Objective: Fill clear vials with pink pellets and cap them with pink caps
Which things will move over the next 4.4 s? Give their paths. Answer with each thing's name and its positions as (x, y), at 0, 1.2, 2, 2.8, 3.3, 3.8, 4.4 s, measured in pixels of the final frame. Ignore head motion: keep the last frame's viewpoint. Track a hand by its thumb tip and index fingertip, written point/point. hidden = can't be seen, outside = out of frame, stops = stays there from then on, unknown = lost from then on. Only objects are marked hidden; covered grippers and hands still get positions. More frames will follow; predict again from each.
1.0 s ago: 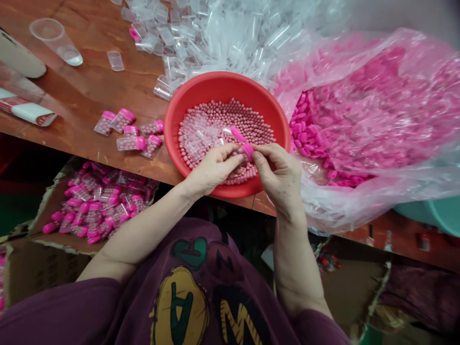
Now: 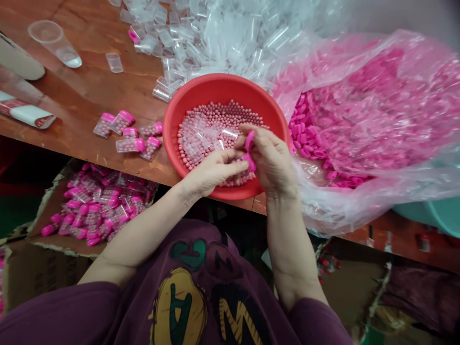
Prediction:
clear plastic vial: (240, 165) (150, 111) (137, 121) stops
pink flip-top cap: (249, 161) (153, 102) (139, 114) stops
clear plastic vial: hidden (236, 160) (231, 150) (251, 148) (240, 154) (248, 152) (240, 152)
pink flip-top cap: hidden hidden hidden (310, 147) (273, 133) (296, 152) (264, 138)
left hand: (260, 163)/(249, 166) (162, 107)/(148, 87) (227, 154)/(235, 154) (259, 158)/(256, 151) (247, 154)/(250, 151) (266, 150)/(261, 150) (245, 158)/(246, 147)
right hand: (258, 131)/(238, 129) (227, 165)/(228, 146) (292, 167)/(286, 158) (301, 140)/(300, 144) (272, 140)/(273, 125) (295, 159)/(295, 148) (266, 142)/(263, 134)

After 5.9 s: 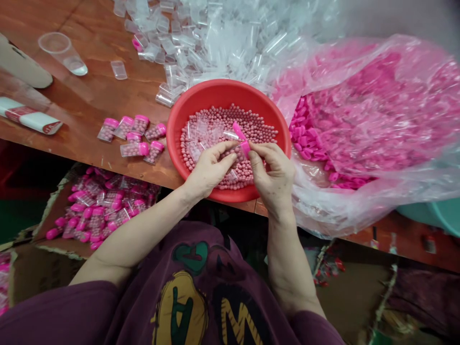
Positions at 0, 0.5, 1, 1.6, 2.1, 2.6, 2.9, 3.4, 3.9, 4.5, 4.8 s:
clear plastic vial: (236, 152) (236, 153) (236, 154) (233, 154) (238, 163) (235, 161) (236, 159) (235, 160) (240, 161) (239, 164) (239, 165)
pink flip-top cap: (245, 147) (258, 145) (245, 149) (241, 149) (246, 156) (242, 155) (244, 155) (243, 156) (250, 156) (244, 151) (241, 153)
left hand: (241, 155)/(244, 144) (240, 152)/(241, 144) (242, 155)/(244, 152) (241, 159)/(242, 153) (241, 170)/(245, 160) (238, 169)/(242, 161) (244, 168)/(239, 153) (249, 168)/(246, 159) (261, 171)/(254, 165) (247, 161)/(247, 166) (242, 159)/(244, 164)
right hand: (250, 151)/(242, 146) (262, 148)/(257, 141) (251, 152)/(245, 147) (247, 156)/(240, 152) (251, 163)/(246, 159) (245, 162)/(238, 160) (247, 164)/(239, 155) (250, 165)/(242, 158) (270, 148)/(255, 143) (234, 171)/(246, 141) (234, 168)/(239, 146)

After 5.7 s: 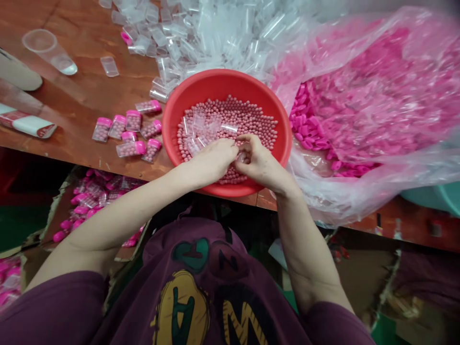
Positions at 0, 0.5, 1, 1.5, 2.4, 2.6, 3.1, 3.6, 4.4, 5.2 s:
clear plastic vial: (240, 152) (237, 164) (247, 147) (239, 154) (233, 151) (235, 156) (244, 171) (241, 157) hidden (130, 118)
pink flip-top cap: hidden hidden (326, 140) (247, 142) (239, 145) (242, 151) (255, 163) (246, 143) hidden (131, 110)
clear plastic vial: (229, 128) (229, 128) (229, 128) (229, 128) (229, 128) (229, 128) (229, 128) (229, 128) (231, 130) (239, 142)
left hand: (229, 160)/(236, 163) (241, 165)/(244, 169) (263, 154)/(263, 154) (248, 159)/(251, 156) (240, 154)/(243, 155) (239, 159)/(244, 160) (263, 167)/(253, 173) (253, 145)/(245, 156) unknown
right hand: (236, 163)/(233, 139) (323, 146)/(313, 143) (321, 138)/(322, 136) (252, 149)/(250, 143) (243, 153)/(238, 153) (245, 157)/(239, 157) (268, 127)/(237, 134) (229, 167)/(248, 130) (237, 133)/(231, 127) (242, 156)/(242, 138)

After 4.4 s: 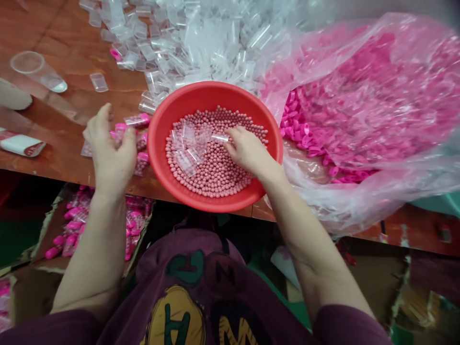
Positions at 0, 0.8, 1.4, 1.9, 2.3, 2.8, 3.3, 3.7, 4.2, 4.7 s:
clear plastic vial: (221, 139) (225, 154) (226, 160) (230, 165) (244, 166) (229, 164) (227, 167) (228, 171) (229, 172) (227, 167)
pink flip-top cap: hidden hidden hidden hidden (310, 147) (309, 145) (225, 155) (226, 157) (242, 164) (249, 164)
right hand: (225, 143)/(219, 137) (227, 169)/(227, 150) (233, 173)/(226, 145) (315, 155)/(308, 150) (296, 153)/(297, 147) (316, 147)/(316, 140) (245, 166)/(235, 160) (242, 170)/(235, 165) (247, 174)/(242, 158) (254, 176)/(248, 156)

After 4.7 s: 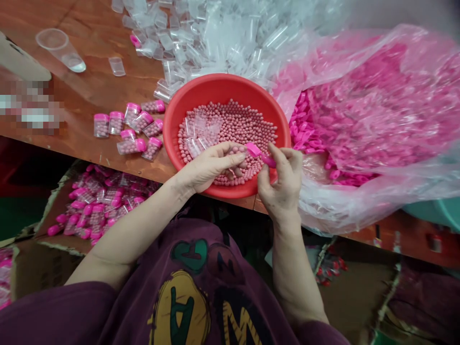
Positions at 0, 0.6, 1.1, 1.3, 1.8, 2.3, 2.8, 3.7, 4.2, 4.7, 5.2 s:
clear plastic vial: (238, 156) (240, 162) (241, 161) (241, 156) (240, 156) (238, 154) (239, 154) (231, 153) (230, 150) (231, 151) (239, 162)
pink flip-top cap: (260, 154) (248, 156) (253, 157) (260, 151) (256, 152) (252, 153) (255, 148) (238, 147) (237, 143) (240, 146) (245, 151)
left hand: (249, 154)/(246, 152) (256, 160)/(256, 158) (256, 159)/(250, 154) (250, 158)/(246, 151) (247, 159)/(244, 153) (247, 155)/(244, 149) (247, 156)/(244, 150) (240, 152)/(239, 148) (238, 147)/(238, 144) (241, 149)/(239, 146) (247, 159)/(244, 153)
right hand: (264, 167)/(261, 146) (255, 163)/(253, 155) (261, 159)/(255, 154) (264, 158)/(258, 151) (260, 158)/(255, 151) (257, 157)/(251, 151) (259, 153)/(254, 147) (244, 152)/(236, 147) (243, 144)/(236, 142) (245, 158)/(240, 139) (228, 167)/(243, 141)

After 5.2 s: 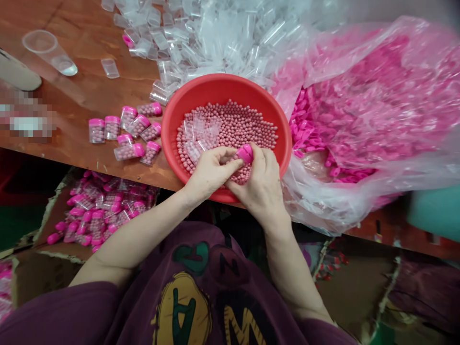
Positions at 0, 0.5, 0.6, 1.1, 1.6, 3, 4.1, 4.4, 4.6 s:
clear plastic vial: (239, 164) (234, 163) (230, 163) (136, 118) (106, 118) stops
pink flip-top cap: (246, 153) (238, 155) (232, 153) (164, 135) (92, 117) stops
clear plastic vial: hidden hidden hidden (211, 139) (219, 143) (261, 150) (234, 154) stops
pink flip-top cap: hidden hidden hidden hidden hidden (298, 153) (237, 141) (256, 134) (241, 141)
left hand: (249, 163)/(246, 156) (241, 160)/(243, 155) (237, 157)/(241, 147) (158, 114)/(157, 100) (223, 134)/(215, 122) (261, 165)/(266, 159) (246, 157)/(242, 148) stops
right hand: (229, 170)/(244, 144) (229, 162)/(234, 152) (223, 168)/(229, 144) (207, 145)/(212, 135) (217, 151)/(214, 140) (299, 158)/(295, 151) (249, 152)/(242, 140) (261, 146)/(260, 133) (250, 150)/(247, 143)

